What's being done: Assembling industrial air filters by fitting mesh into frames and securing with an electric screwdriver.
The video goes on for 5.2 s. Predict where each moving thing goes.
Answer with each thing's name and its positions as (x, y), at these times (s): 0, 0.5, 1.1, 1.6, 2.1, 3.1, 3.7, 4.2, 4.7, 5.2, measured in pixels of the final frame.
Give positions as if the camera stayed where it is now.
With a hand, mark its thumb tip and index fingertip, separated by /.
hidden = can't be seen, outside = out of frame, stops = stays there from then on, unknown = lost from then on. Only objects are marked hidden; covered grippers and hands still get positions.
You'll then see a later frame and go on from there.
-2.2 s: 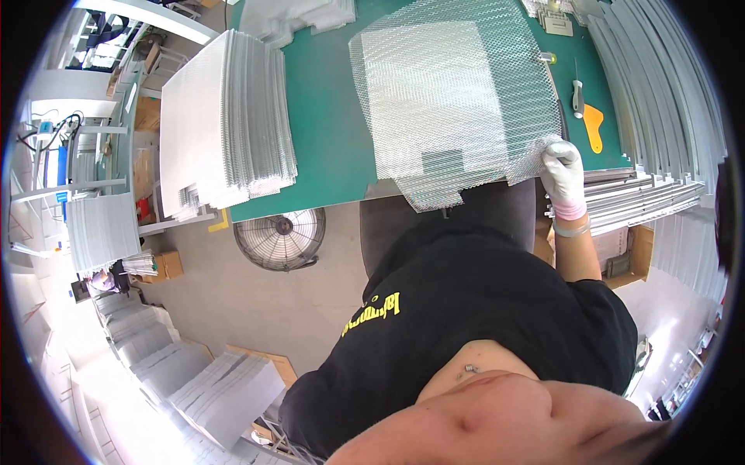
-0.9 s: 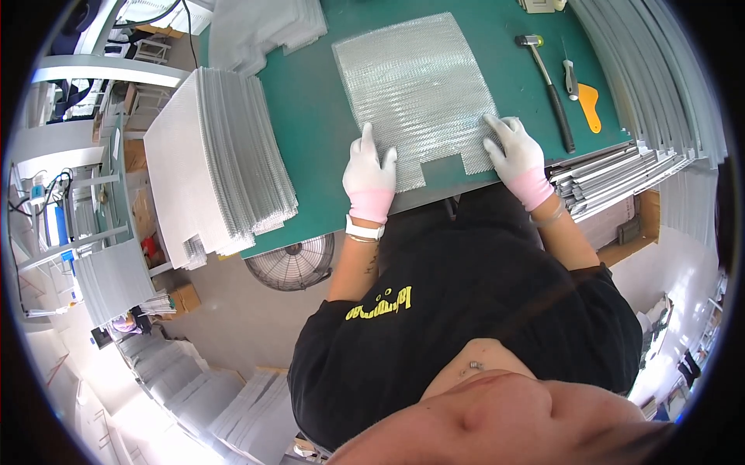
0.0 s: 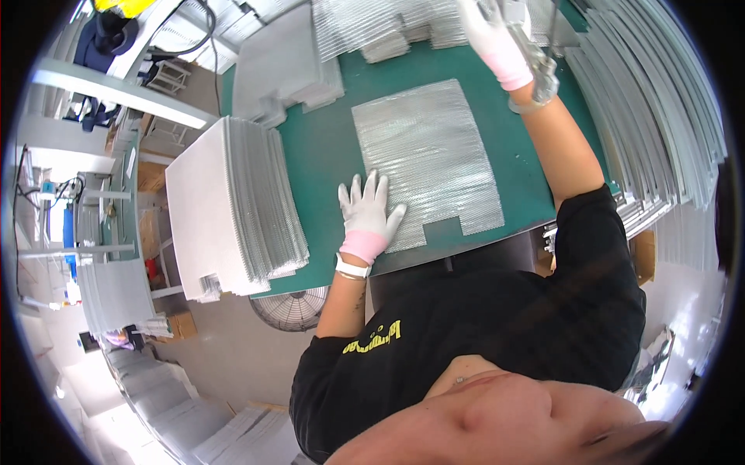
notched metal mesh sheet: (279, 60) (272, 66) (250, 77) (360, 161) (417, 167) (434, 162) stops
notched metal mesh sheet: hidden (528, 9) (528, 9) (528, 9) (528, 9) (528, 9) (528, 9) (526, 4) (516, 7) outside
left hand: (399, 204)/(380, 176) (410, 194)/(390, 170) (410, 188)/(394, 167) (359, 240)/(328, 206) (399, 218)/(362, 193) (397, 215)/(381, 188) (376, 237)/(348, 208) (374, 247)/(347, 221) (382, 250)/(358, 223) (388, 247)/(365, 219)
right hand: (456, 4)/outside (296, 75)/(312, 51) (244, 11)/(234, 0) (501, 213)/(508, 187) (489, 205)/(490, 185) (504, 30)/(526, 30) (520, 31)/(528, 29) (513, 21)/(537, 16) (500, 34)/(522, 29) outside

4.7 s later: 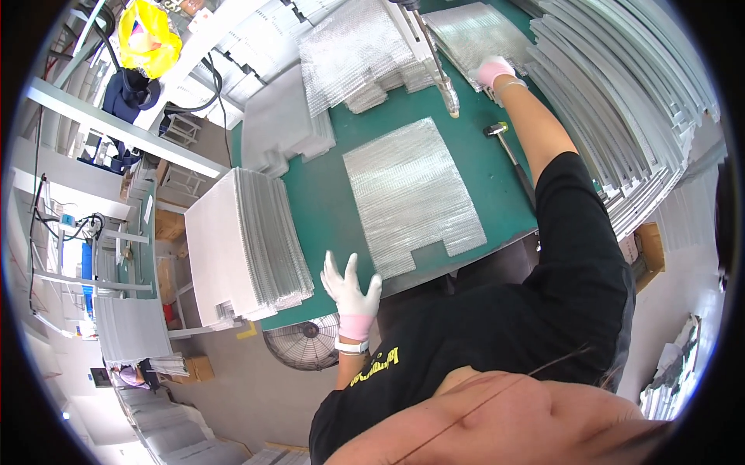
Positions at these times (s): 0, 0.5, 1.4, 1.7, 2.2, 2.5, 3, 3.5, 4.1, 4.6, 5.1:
notched metal mesh sheet: (480, 37) (482, 24) (346, 157) (390, 186) (409, 193) (407, 194) (409, 193) (424, 215) (422, 220) stops
gray-green plastic latch: hidden hidden hidden hidden hidden hidden (501, 96) (510, 89) (453, 294) (453, 286) (444, 285)
left hand: (379, 278)/(354, 255) (383, 275)/(360, 251) (412, 238)/(397, 203) (386, 262)/(364, 237) (399, 242)/(367, 218) (399, 244)/(368, 221) (395, 241)/(370, 213) (415, 280)/(393, 253) (425, 285)/(435, 280) (428, 282)/(435, 279) (440, 284)/(448, 284)
right hand: (467, 67)/(488, 58) (482, 22)/(505, 18) (429, 215)/(450, 172) (480, 220)/(492, 166) (465, 210)/(468, 176) (462, 213)/(465, 185) (470, 185)/(472, 173) (521, 85)/(525, 80) (456, 300)/(449, 293) (457, 282)/(447, 278) (464, 270)/(460, 269)

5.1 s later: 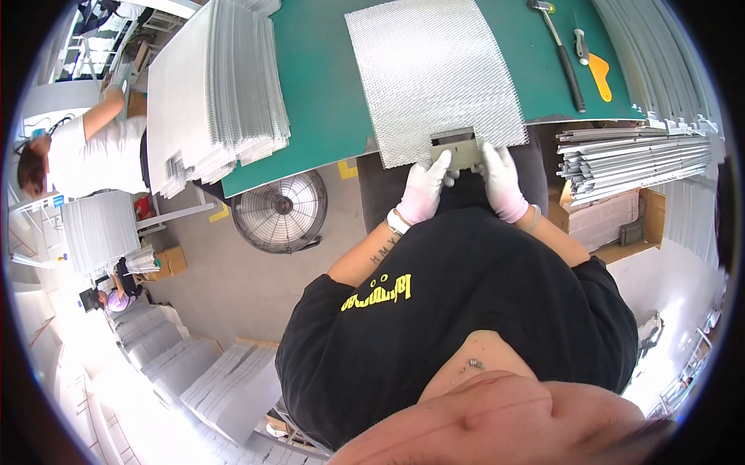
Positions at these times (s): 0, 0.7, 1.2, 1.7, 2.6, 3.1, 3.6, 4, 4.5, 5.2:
notched metal mesh sheet: (435, 76) (431, 77) (436, 72) (446, 94) (445, 88) (434, 44) (431, 34) stops
gray-green plastic latch: (455, 156) (456, 158) (477, 153) (490, 160) (481, 155) (464, 99) (442, 86) stops
aluminum frame strip: hidden hidden hidden hidden hidden (629, 149) (501, 118) (475, 196) (476, 232) (531, 166)
left hand: (447, 156)/(455, 159) (438, 158)/(455, 155) (476, 114)/(483, 75) (495, 134)/(496, 94) (489, 135)/(495, 98) (473, 128)/(481, 84) (372, 124)/(407, 107) (249, 189)/(290, 181) (314, 147)/(342, 156) (458, 163)/(451, 139)
right hand: (479, 146)/(473, 145) (479, 145)/(475, 151) (490, 149)/(472, 151) (508, 141)/(493, 141) (474, 186)/(467, 162) (556, 157)/(556, 154) (574, 166)/(538, 145) (648, 161)/(647, 150) (683, 198)/(676, 184) (515, 46)/(512, 63)

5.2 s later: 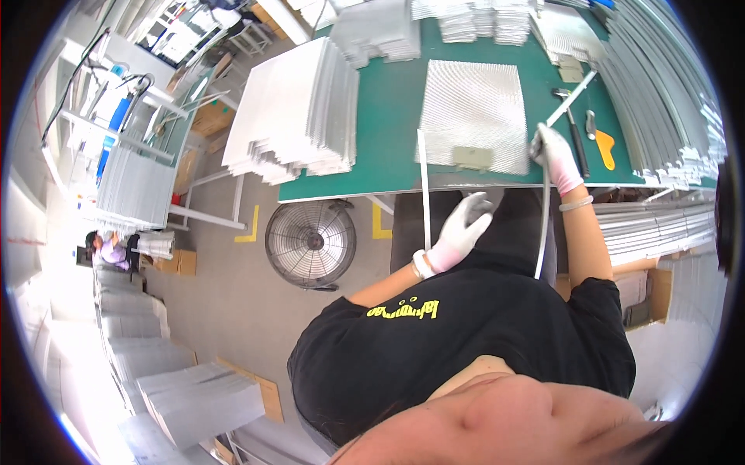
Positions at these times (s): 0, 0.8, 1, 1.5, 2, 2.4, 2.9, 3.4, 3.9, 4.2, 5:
notched metal mesh sheet: (474, 114) (468, 93) (474, 93) (473, 95) (468, 97) (490, 72) (416, 77) outside outside (444, 9) (455, 63)
gray-green plastic latch: (473, 158) (462, 131) (470, 131) (470, 136) (475, 136) (497, 131) (441, 178) (457, 50) (473, 59) (471, 106) (480, 125)
aluminum frame strip: (544, 227) (530, 203) (534, 207) (538, 217) (543, 214) (559, 217) (546, 224) (487, 162) (483, 155) (479, 160) (480, 139)
left hand: (483, 212)/(481, 195) (509, 126)/(520, 127) (515, 124)/(526, 128) (519, 130)/(531, 132) (408, 124)/(431, 124) (435, 132)/(426, 116) (353, 200)/(352, 181) (379, 59)/(367, 41) (402, 72)/(391, 58) (418, 112)/(411, 98) (389, 100)/(375, 83)
right hand: (538, 125)/(535, 139) (533, 189)/(531, 168) (535, 194)/(536, 172) (536, 151)/(535, 134) (522, 124)/(522, 126) (555, 130)/(548, 122) (523, 152)/(515, 122) (538, 51)/(538, 42) (547, 61)/(544, 47) (532, 103)/(529, 91) (563, 78)/(559, 71)

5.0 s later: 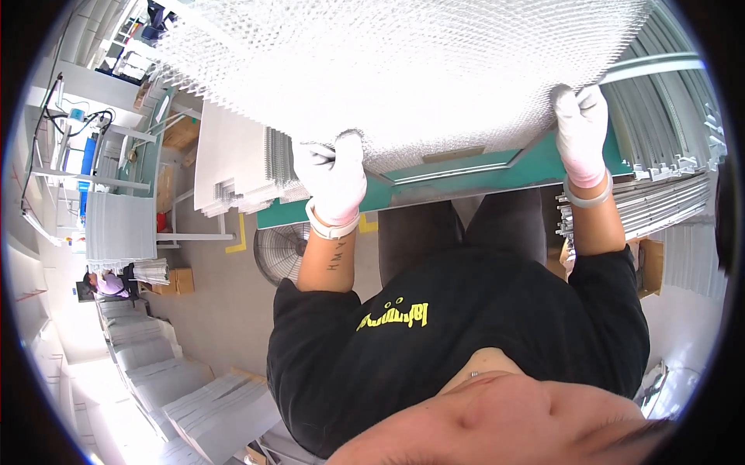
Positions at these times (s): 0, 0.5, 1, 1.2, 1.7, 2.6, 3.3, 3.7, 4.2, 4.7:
notched metal mesh sheet: (419, 76) (441, 111) (495, 243) (490, 257) (482, 209) (482, 218) (462, 128) (441, 132) (423, 146) (418, 134)
gray-green plastic latch: (453, 155) (451, 170) (457, 164) (451, 174) (455, 157) (459, 157) (490, 143) (454, 175) (433, 187) (426, 188)
aluminum frame strip: (454, 173) (454, 175) (456, 157) (453, 163) (456, 153) (474, 146) (502, 141) (457, 178) (435, 191) (427, 192)
left hand: (346, 137)/(328, 120) (381, 164)/(361, 129) (425, 259)/(448, 246) (414, 218)/(429, 194) (395, 267)/(423, 212) (441, 153)/(451, 152) (369, 166)/(359, 151) (355, 139)/(342, 120) (358, 135)/(300, 110) (345, 112)/(307, 102)
right hand: (551, 87)/(546, 76) (529, 126)/(521, 98) (613, 262)/(596, 248) (607, 255)/(584, 248) (591, 200)/(586, 169) (586, 198)/(574, 188) (565, 96)/(602, 48) (560, 87)/(520, 52) (479, 105)/(410, 93) (482, 79)/(414, 65)

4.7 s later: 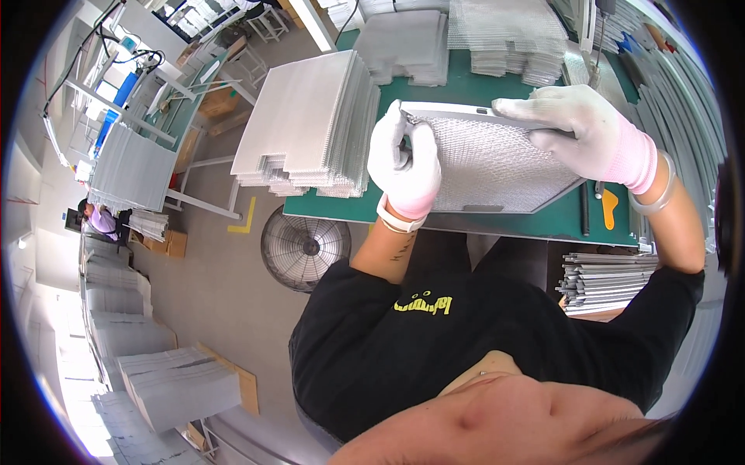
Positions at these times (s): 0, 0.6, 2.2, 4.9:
notched metal mesh sheet: (489, 163) (490, 165) (552, 141) (491, 105)
gray-green plastic latch: (483, 209) (483, 209) hidden (455, 83)
aluminum frame strip: (483, 213) (483, 213) (576, 121) (491, 72)
black-handled mallet: (584, 203) (584, 203) (584, 190) (594, 185)
electric screwdriver: (605, 9) (605, 9) hidden (627, 83)
left hand: (426, 127)/(398, 106) (412, 118)/(386, 94) (492, 93)/(514, 67) (585, 152)/(580, 143)
right hand: (549, 134)/(506, 108) (532, 126)/(498, 103) (583, 203)/(594, 189) (642, 15)/(629, 14)

